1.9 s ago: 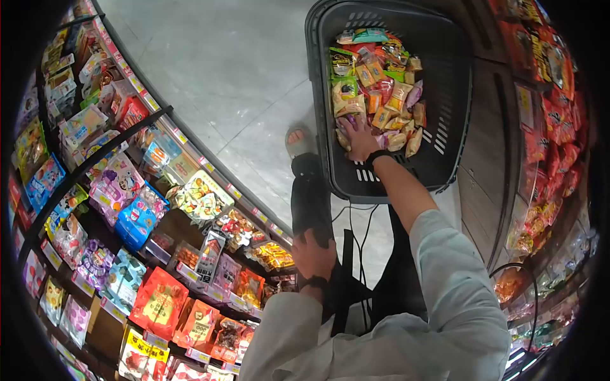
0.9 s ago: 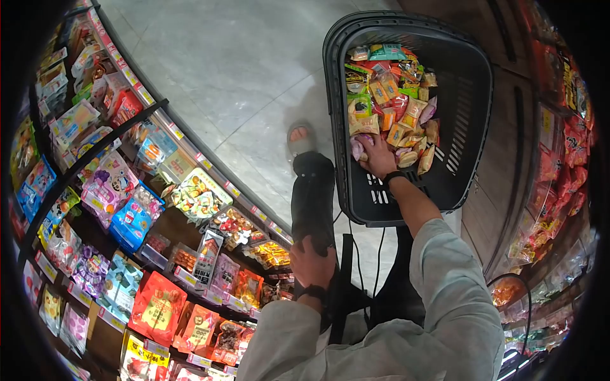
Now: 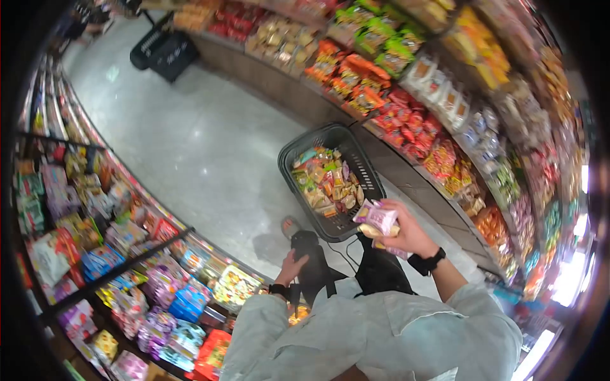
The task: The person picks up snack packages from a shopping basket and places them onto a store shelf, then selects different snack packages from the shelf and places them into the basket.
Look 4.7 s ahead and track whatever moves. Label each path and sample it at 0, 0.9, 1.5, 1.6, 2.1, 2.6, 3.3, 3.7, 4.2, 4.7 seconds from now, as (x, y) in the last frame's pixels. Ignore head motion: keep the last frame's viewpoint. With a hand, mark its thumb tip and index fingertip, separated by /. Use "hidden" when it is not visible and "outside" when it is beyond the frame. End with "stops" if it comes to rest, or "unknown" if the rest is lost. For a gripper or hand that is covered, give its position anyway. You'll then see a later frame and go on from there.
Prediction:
purple snack packet: (366, 211) hidden hidden (507, 311) (530, 283) (534, 277) (539, 227) (536, 216) (543, 225) hidden
purple snack packet: (380, 220) (444, 340) (485, 317) (489, 312) (513, 289) (523, 282) (533, 260) (536, 253) (537, 251) (528, 223)
purple snack packet: (396, 251) (457, 364) (486, 341) (493, 333) (519, 303) (525, 295) (539, 267) (542, 260) (542, 261) (538, 263)
beige and orange snack packet: (376, 231) (444, 354) (482, 327) (487, 320) (511, 294) hidden hidden hidden hidden (532, 253)
left hand: (307, 256)/(294, 249) (442, 338)/(443, 317) (487, 313)/(486, 303) (492, 305)/(489, 297) (517, 284)/(513, 275) (523, 278)/(524, 267) (531, 228)/(529, 219) (529, 217)/(528, 208) (536, 256)/(536, 247) (528, 232)/(525, 225)
right hand: (378, 242)/(380, 208) (441, 362)/(461, 331) (478, 333)/(491, 313) (484, 325)/(495, 307) (510, 298)/(517, 283) (524, 286)/(524, 274) (533, 262)/(533, 258) (536, 255)/(536, 252) (538, 256)/(536, 248) (532, 259)/(532, 251)

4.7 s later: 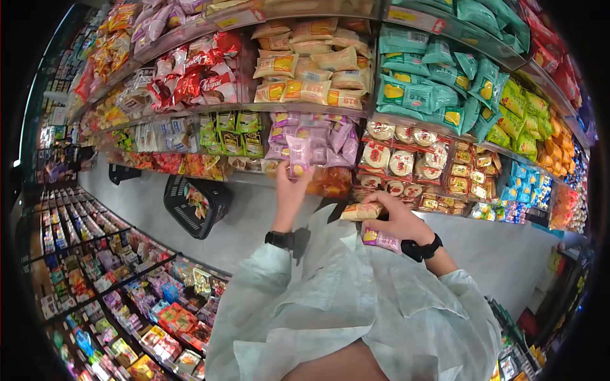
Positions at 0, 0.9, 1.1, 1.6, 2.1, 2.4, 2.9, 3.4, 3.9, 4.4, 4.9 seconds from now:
purple snack packet: (298, 155) (297, 121) hidden hidden hidden hidden hidden hidden hidden hidden hidden
purple snack packet: (382, 240) (354, 293) (363, 315) (353, 327) (337, 310) (307, 230) (268, 143) (258, 147) hidden hidden hidden
beige and orange snack packet: (361, 211) (360, 257) (368, 277) (350, 285) (340, 270) (356, 231) (319, 199) (310, 186) (317, 104) (345, 84) (345, 84)
left hand: (313, 169)/(299, 161) (312, 115)/(293, 104) (314, 163)/(301, 153) (338, 294)/(342, 276) (330, 301)/(325, 258) (299, 228)/(299, 199) (268, 145)/(264, 128) (291, 198)/(293, 168) (304, 130)/(297, 100) (298, 116)/(301, 90) (70, 265)/(52, 239)
right hand: (368, 226)/(366, 205) (356, 272)/(366, 257) (365, 292)/(374, 278) (351, 309)/(362, 291) (339, 288)/(350, 270) (347, 245)/(362, 233) (308, 214)/(326, 195) (309, 200)/(321, 168) (336, 214)/(340, 198) (352, 242)/(361, 232) outside

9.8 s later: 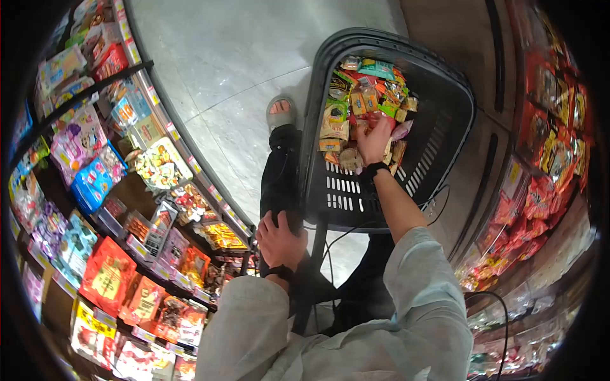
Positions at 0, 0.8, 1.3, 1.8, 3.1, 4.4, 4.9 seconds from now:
clear-wrapped orange cake: hidden hidden (347, 148) hidden outside outside outside
left hand: (299, 230)/(282, 212) (296, 230)/(279, 212) (298, 229)/(279, 211) (296, 230)/(279, 212) (216, 243)/(214, 219) outside outside
right hand: (361, 127)/(375, 114) (347, 113)/(368, 104) (349, 158)/(354, 137) (328, 158)/(327, 147) outside outside outside

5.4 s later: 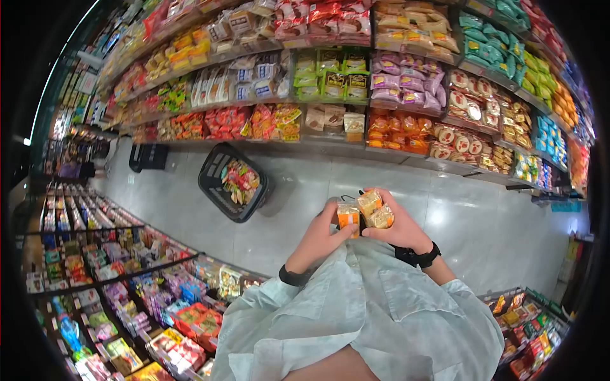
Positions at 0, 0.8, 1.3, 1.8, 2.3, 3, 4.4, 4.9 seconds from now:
clear-wrapped orange cake: (348, 216) (315, 238) (227, 220) (208, 208) (194, 185) (174, 234) (118, 216) (108, 190)
clear-wrapped orange cake: (370, 202) (340, 210) (240, 213) (206, 193) (188, 166) (172, 219) (114, 202) (107, 177)
clear-wrapped orange cake: (382, 217) (351, 221) (248, 221) (213, 196) (197, 166) (176, 221) (115, 201) (107, 179)
left hand: (353, 225)/(344, 208) (320, 241)/(309, 233) (232, 228)/(226, 217) (215, 212)/(204, 207) (201, 186)/(189, 188) (179, 236)/(172, 235) (119, 220)/(115, 216) (108, 194)/(106, 190)
right hand: (363, 234)/(367, 190) (337, 237)/(339, 203) (236, 231)/(248, 206) (204, 198)/(208, 189) (185, 171)/(193, 166) (172, 231)/(176, 215) (111, 197)/(117, 200) (104, 173)/(110, 174)

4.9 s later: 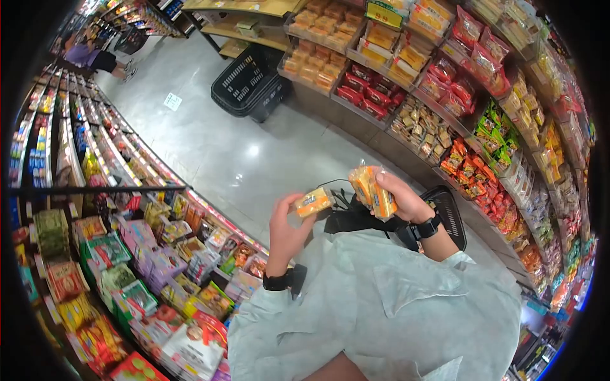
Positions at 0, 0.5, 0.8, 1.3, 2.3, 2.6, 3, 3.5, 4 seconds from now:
clear-wrapped orange cake: (313, 203) (318, 88) (322, 43) (330, 19) hidden hidden hidden hidden hidden
clear-wrapped orange cake: (364, 184) (376, 90) (381, 42) (410, 61) (355, 38) (347, 46) (310, 17) (308, 3) hidden
clear-wrapped orange cake: (382, 201) (387, 104) (391, 53) (411, 69) (356, 48) (363, 60) (365, 75) (347, 67) (347, 67)
left hand: (311, 217)/(301, 197) (311, 98)/(307, 81) (316, 50)/(314, 36) (333, 30)/(339, 22) (347, 31)/(361, 28) (340, 37)/(342, 36) (303, 10)/(300, 14) (313, 1)/(312, 0) (313, 1)/(313, 1)
right hand: (380, 174)/(361, 171) (389, 82)/(375, 86) (393, 36)/(382, 41) (422, 59)/(415, 63) (360, 38)/(364, 44) (362, 49)/(364, 52) (363, 63)/(364, 66) (354, 58)/(357, 65) (355, 58)/(357, 64)

